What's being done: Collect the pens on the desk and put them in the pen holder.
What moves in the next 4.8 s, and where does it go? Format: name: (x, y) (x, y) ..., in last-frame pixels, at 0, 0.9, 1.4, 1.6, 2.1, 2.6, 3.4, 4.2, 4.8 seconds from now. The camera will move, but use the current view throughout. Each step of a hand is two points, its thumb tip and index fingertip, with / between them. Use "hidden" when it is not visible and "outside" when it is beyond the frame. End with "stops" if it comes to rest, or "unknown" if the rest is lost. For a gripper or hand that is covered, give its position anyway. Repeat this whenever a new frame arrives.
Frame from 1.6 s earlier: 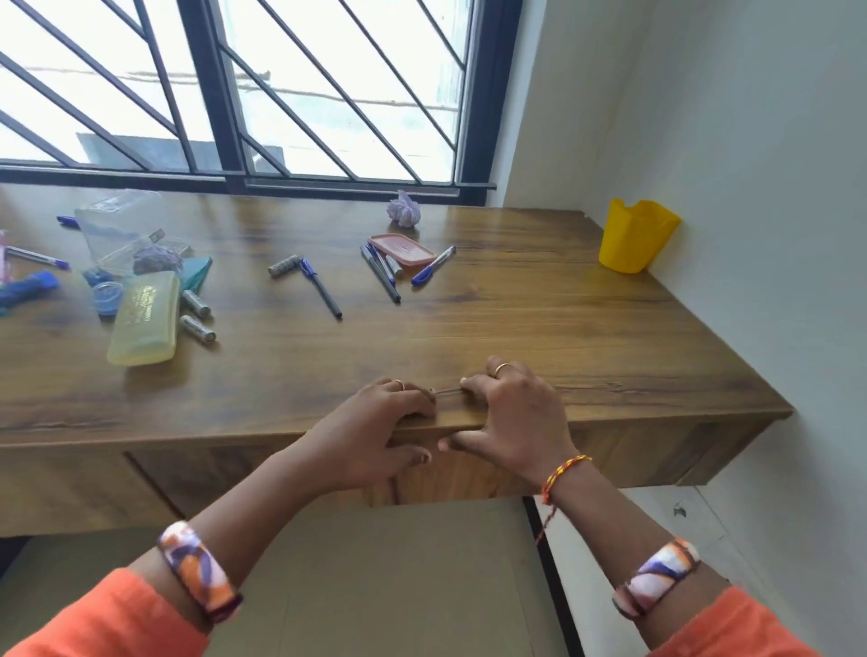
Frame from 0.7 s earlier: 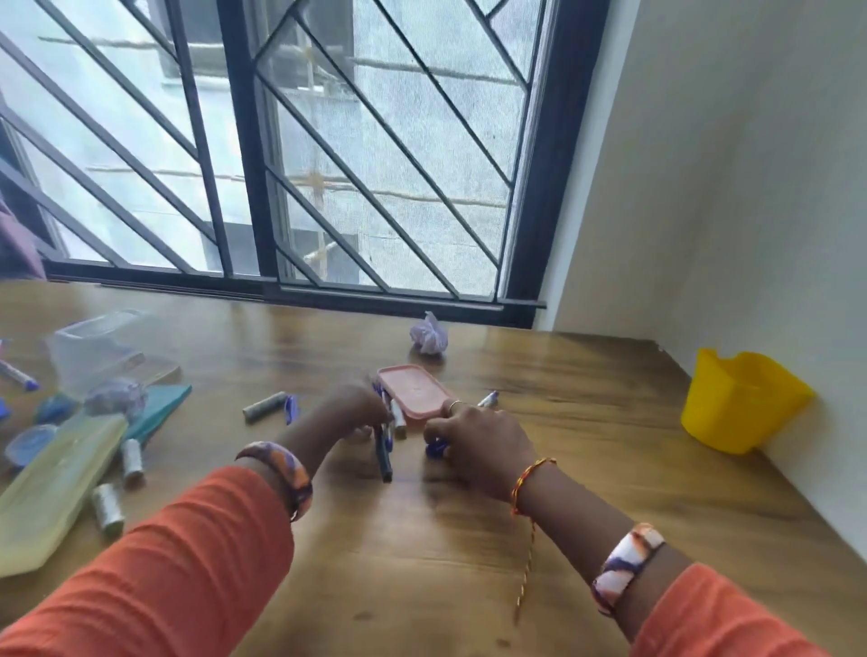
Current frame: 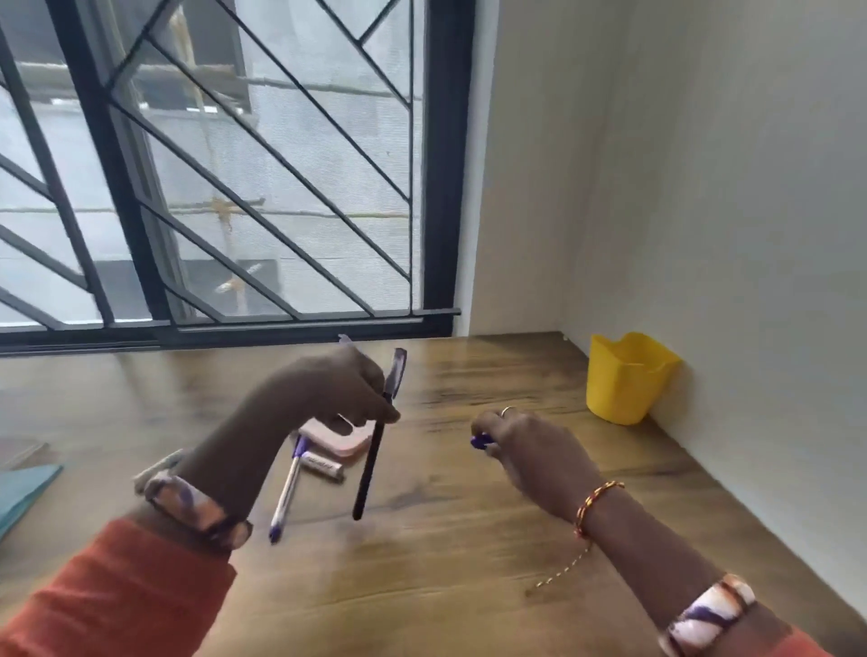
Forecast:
black pen with blue cap: (378, 433) (627, 333) (627, 333) (627, 333) (627, 333) (627, 333) (627, 333) hidden hidden
clear pen with blue cap: (482, 440) (683, 320) (652, 346) (641, 356) (641, 356) (641, 356) (641, 356) hidden hidden
clear pen with blue cap: (289, 488) (289, 488) (289, 488) (289, 488) (252, 475) (151, 411) (573, 247) (631, 339) hidden
black pen with blue cap: (187, 508) (187, 508) (187, 508) (187, 508) (187, 508) (213, 489) (653, 266) hidden hidden
left hand: (394, 416)/(380, 411) (618, 309)/(609, 270) (443, 340)/(437, 332) (328, 372)/(323, 372) (265, 483)/(258, 482) (179, 422)/(167, 423) (574, 278)/(570, 263) (474, 426)/(461, 413) outside
right hand: (481, 436)/(465, 419) (703, 302)/(711, 290) (586, 309)/(593, 298) (454, 341)/(452, 335) (283, 442)/(280, 442) (216, 482)/(213, 455) (641, 279)/(685, 206) (479, 385)/(459, 360) outside/(33, 568)

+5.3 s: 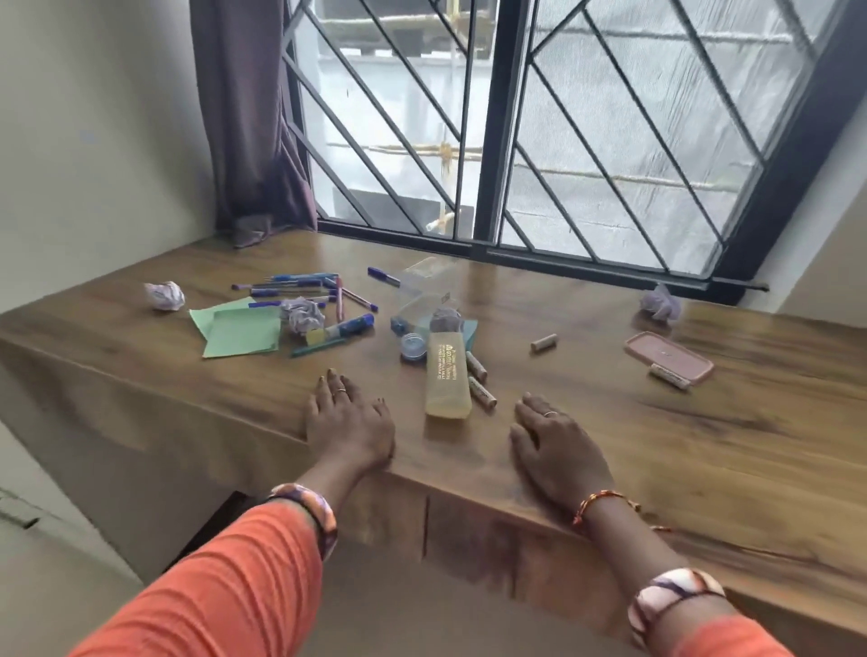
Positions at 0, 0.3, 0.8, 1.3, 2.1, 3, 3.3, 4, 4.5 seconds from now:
clear pen with blue cap: hidden (280, 294) (280, 294) (280, 294) (280, 294) (273, 217) (416, 206) outside hidden
clear pen with blue cap: hidden hidden (278, 301) (278, 301) (272, 299) (267, 218) (414, 205) outside outside
left hand: (373, 396)/(339, 371) (379, 399)/(339, 373) (391, 414)/(343, 410) (381, 427)/(370, 405) (265, 260)/(269, 269) (278, 185)/(283, 186) (424, 138)/(427, 135) outside outside
right hand: (512, 422)/(512, 395) (511, 419)/(512, 397) (514, 418)/(544, 393) (522, 421)/(551, 407) (288, 280)/(295, 281) (288, 212)/(275, 207) (444, 197)/(430, 181) outside outside

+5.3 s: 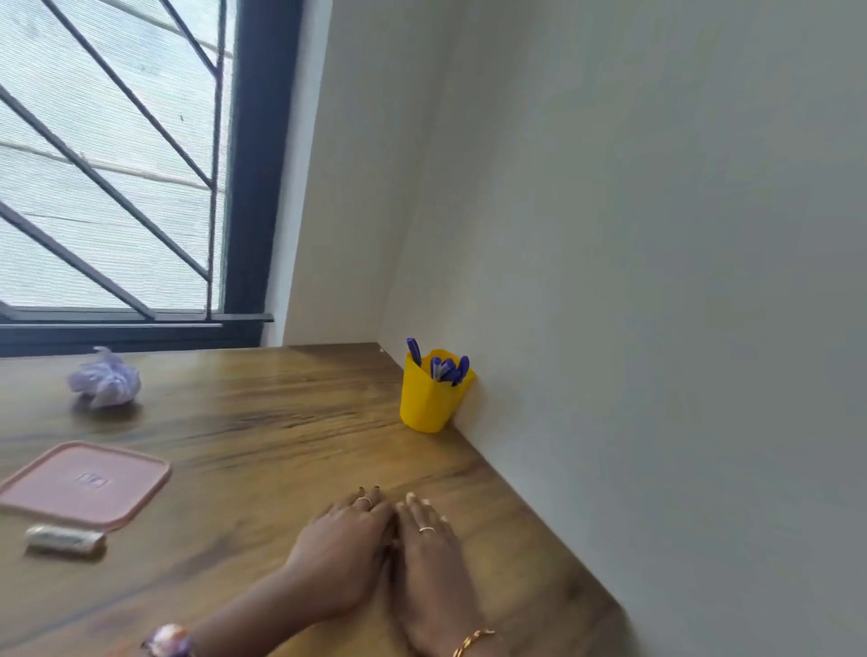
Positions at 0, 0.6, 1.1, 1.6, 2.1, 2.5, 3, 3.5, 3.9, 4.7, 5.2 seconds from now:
clear pen with dark blue cap: hidden hidden hidden hidden hidden hidden hidden outside (157, 440) (424, 340) (424, 340)
clear pen with dark blue cap: hidden hidden hidden hidden hidden hidden hidden outside outside (521, 334) hidden
left hand: (399, 530)/(400, 496) outside unknown
right hand: (402, 539)/(390, 509) outside unknown

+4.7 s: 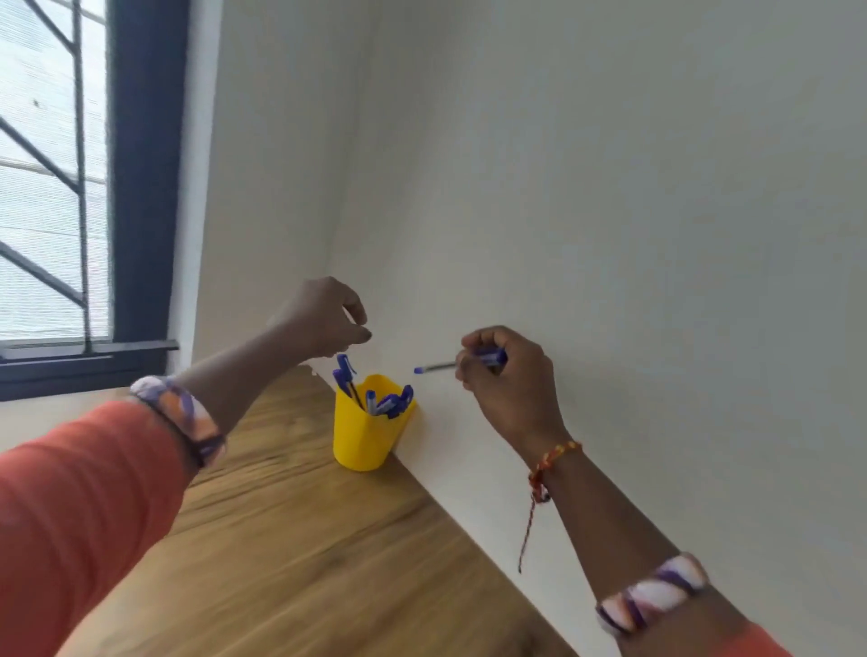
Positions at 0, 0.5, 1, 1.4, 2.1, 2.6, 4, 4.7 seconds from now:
left hand: (367, 335)/(361, 326) (301, 415)/(291, 414) outside unknown
right hand: (462, 355)/(460, 345) (408, 354)/(410, 343) outside unknown

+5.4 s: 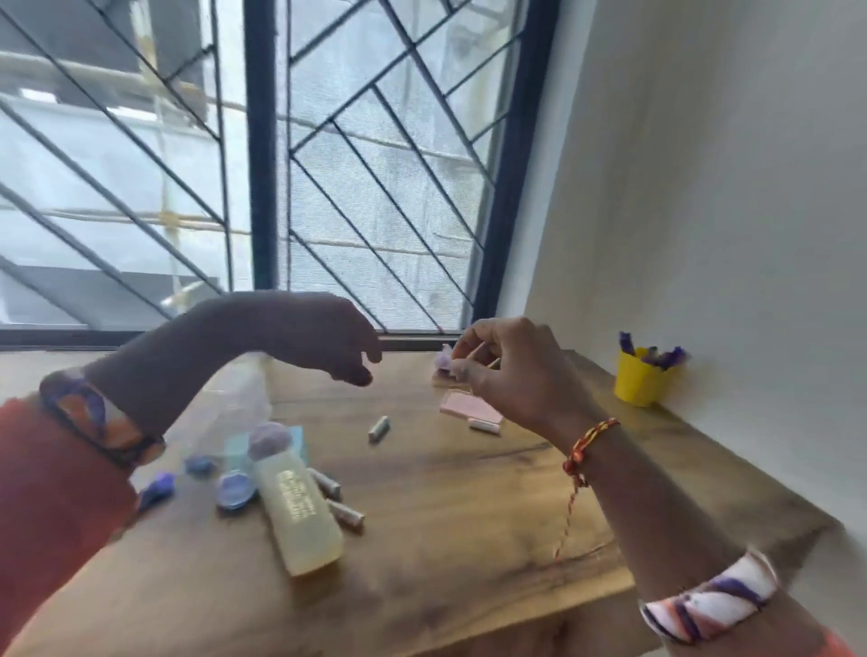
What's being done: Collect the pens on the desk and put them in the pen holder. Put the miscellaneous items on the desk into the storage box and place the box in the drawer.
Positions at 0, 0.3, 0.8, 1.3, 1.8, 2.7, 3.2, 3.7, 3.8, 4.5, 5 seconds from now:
clear pen with teal-blue cap: outside outside outside outside (320, 373) (642, 309) (654, 334) (654, 334) (654, 334) hidden hidden
pink pen: (64, 476) (64, 476) (58, 458) (143, 394) (412, 402) (758, 414) (686, 318) hidden hidden hidden hidden
left hand: (368, 381)/(376, 366) (105, 374)/(126, 357) outside outside (317, 376)/(342, 371) (629, 291)/(640, 291) (652, 309)/(648, 300) (629, 348)/(630, 339) (605, 373)/(608, 361) (172, 453)/(182, 439) (137, 480)/(152, 467)
right hand: (447, 363)/(450, 362) (237, 368)/(232, 365) (26, 458)/(51, 447) (117, 398)/(125, 362) (384, 416)/(375, 384) (751, 400)/(755, 403) (684, 313)/(689, 301) (680, 356)/(675, 338) (648, 376)/(642, 355) (336, 470)/(340, 459) (281, 416)/(280, 411)

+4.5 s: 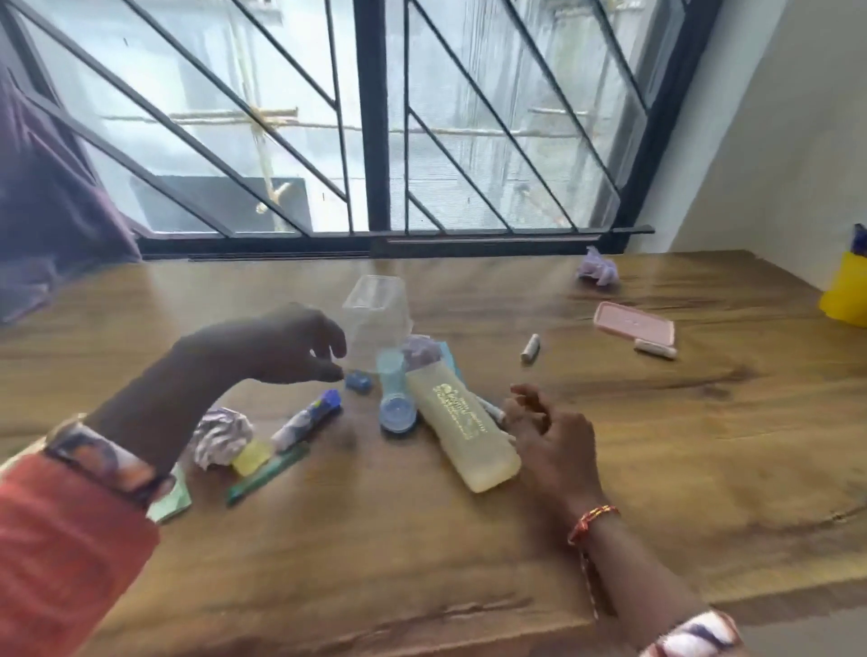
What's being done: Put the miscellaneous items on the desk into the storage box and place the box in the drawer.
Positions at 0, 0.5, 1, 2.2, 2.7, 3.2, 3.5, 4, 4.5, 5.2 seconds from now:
pale yellow plastic case: (461, 425) (461, 425) (447, 412) (568, 412) (601, 434) stops
clear plastic storage box: (375, 321) (375, 321) (375, 321) (341, 345) (339, 325) (368, 352) (368, 352) (368, 352) (371, 347) (351, 329)
white AA battery: (490, 409) (490, 409) (490, 409) (490, 409) (490, 409) (490, 409) (491, 414) (397, 299) hidden hidden
white AA battery: (478, 509) (478, 509) (478, 509) (478, 509) (478, 509) (478, 509) (503, 584) (518, 588) (442, 325) hidden
left hand: (341, 374)/(344, 358) (310, 396)/(318, 382) (305, 383)/(317, 360) (357, 307)/(308, 287) (291, 333)/(303, 339) (427, 401)/(443, 363) (476, 433)/(491, 389) (401, 295)/(398, 275) (381, 360)/(351, 339) (361, 343)/(355, 324)
right hand: (506, 399)/(506, 386) (448, 340)/(445, 334) (430, 435)/(444, 371) (538, 408)/(551, 362) (355, 333)/(358, 318) (454, 381)/(455, 350) (462, 539)/(468, 497) (476, 527)/(473, 506) (420, 310)/(432, 300) (514, 356)/(515, 357)

